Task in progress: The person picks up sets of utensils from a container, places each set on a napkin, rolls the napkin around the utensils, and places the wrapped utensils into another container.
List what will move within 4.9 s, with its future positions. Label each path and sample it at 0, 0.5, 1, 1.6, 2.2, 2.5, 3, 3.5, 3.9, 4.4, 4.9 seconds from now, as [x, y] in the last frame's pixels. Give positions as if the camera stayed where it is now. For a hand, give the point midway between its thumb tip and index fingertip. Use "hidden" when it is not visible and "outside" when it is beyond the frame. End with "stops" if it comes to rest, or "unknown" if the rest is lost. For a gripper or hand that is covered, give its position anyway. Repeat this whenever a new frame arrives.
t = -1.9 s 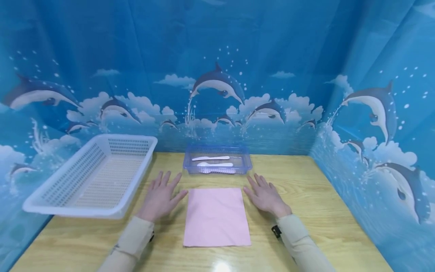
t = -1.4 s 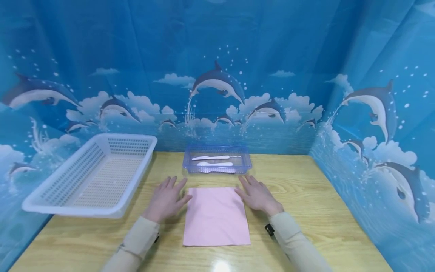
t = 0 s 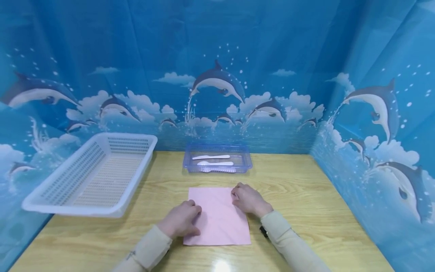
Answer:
left hand: [198, 226] [198, 224] [194, 223] [199, 218] [196, 218] [199, 216] [200, 214] [200, 213] [200, 214] [198, 194] [190, 169]
right hand: [232, 199] [234, 202] [237, 205] [239, 207] [240, 208] [243, 209] [243, 209] [243, 210] [244, 211] [236, 201] [225, 175]

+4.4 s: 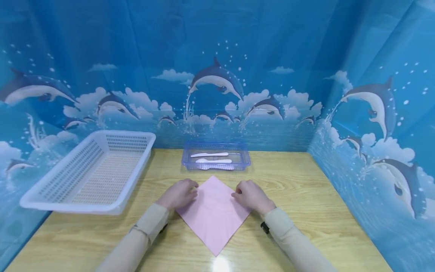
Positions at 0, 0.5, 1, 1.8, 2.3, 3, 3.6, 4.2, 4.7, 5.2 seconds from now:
white plastic fork: [217, 167] [217, 167] [217, 167] [216, 167] [216, 166] [217, 151] [222, 143] [223, 151] [220, 161] [219, 172]
left hand: [197, 191] [188, 166] [189, 162] [189, 164] [190, 165] [189, 162] [190, 163] [190, 161] [193, 174] [198, 185]
right hand: [234, 198] [223, 172] [219, 166] [215, 161] [214, 159] [217, 156] [221, 147] [219, 151] [216, 153] [218, 159]

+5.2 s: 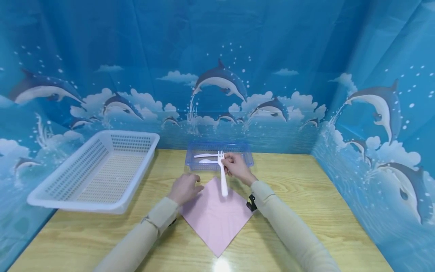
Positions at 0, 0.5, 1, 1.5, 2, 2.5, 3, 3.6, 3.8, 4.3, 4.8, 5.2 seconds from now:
white plastic fork: [222, 173] [223, 180] [220, 188] [217, 190] stops
left hand: [201, 186] [208, 198] [212, 204] [204, 213] stops
right hand: [220, 160] [221, 166] [220, 176] [217, 178] [217, 176] [217, 175] [217, 175] [218, 179] [217, 184] [216, 189] stops

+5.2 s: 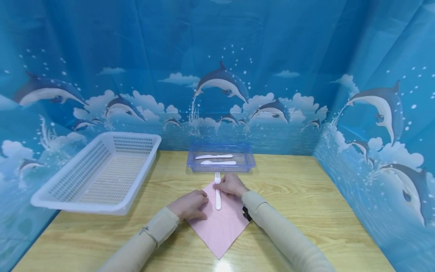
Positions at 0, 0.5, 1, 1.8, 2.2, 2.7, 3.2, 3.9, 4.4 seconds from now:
left hand: [204, 216] [204, 216] [205, 216] [204, 216] [205, 216] [205, 215] [206, 198] [198, 181] [192, 170]
right hand: [217, 189] [217, 189] [217, 189] [216, 190] [218, 188] [219, 187] [221, 177] [226, 167] [226, 163]

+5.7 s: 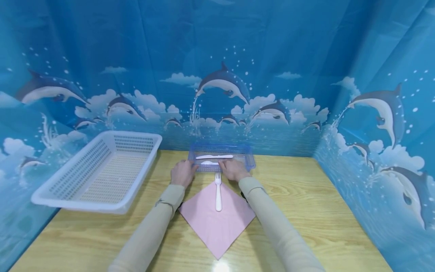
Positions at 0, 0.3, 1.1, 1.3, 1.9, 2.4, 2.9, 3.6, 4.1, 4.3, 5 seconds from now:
white plastic spoon: [218, 163] [219, 163] [219, 162] [219, 162] [222, 157] [222, 151] [223, 153] [228, 162] [229, 170] [230, 172] [229, 184]
left hand: [196, 166] [195, 167] [195, 167] [195, 167] [195, 168] [195, 167] [196, 165] [198, 178] [202, 193] [203, 197] [202, 213]
right hand: [221, 167] [220, 163] [222, 168] [222, 167] [223, 160] [225, 154] [224, 155] [225, 163] [225, 167] [225, 169] [226, 176]

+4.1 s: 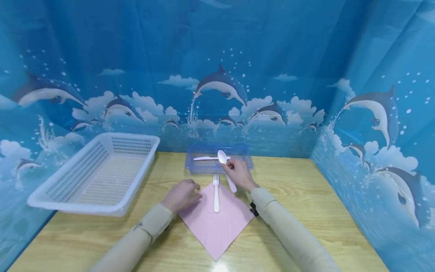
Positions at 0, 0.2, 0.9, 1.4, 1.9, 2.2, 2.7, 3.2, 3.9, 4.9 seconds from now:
white plastic spoon: [227, 171] [228, 174] [227, 185] [225, 193] stops
left hand: [200, 194] [200, 198] [200, 214] [199, 217] [200, 217] [200, 217] [200, 217] [200, 217] [198, 217] [199, 189]
right hand: [223, 168] [223, 171] [224, 177] [224, 185] [222, 185] [222, 183] [223, 183] [223, 181] [228, 178] [225, 166]

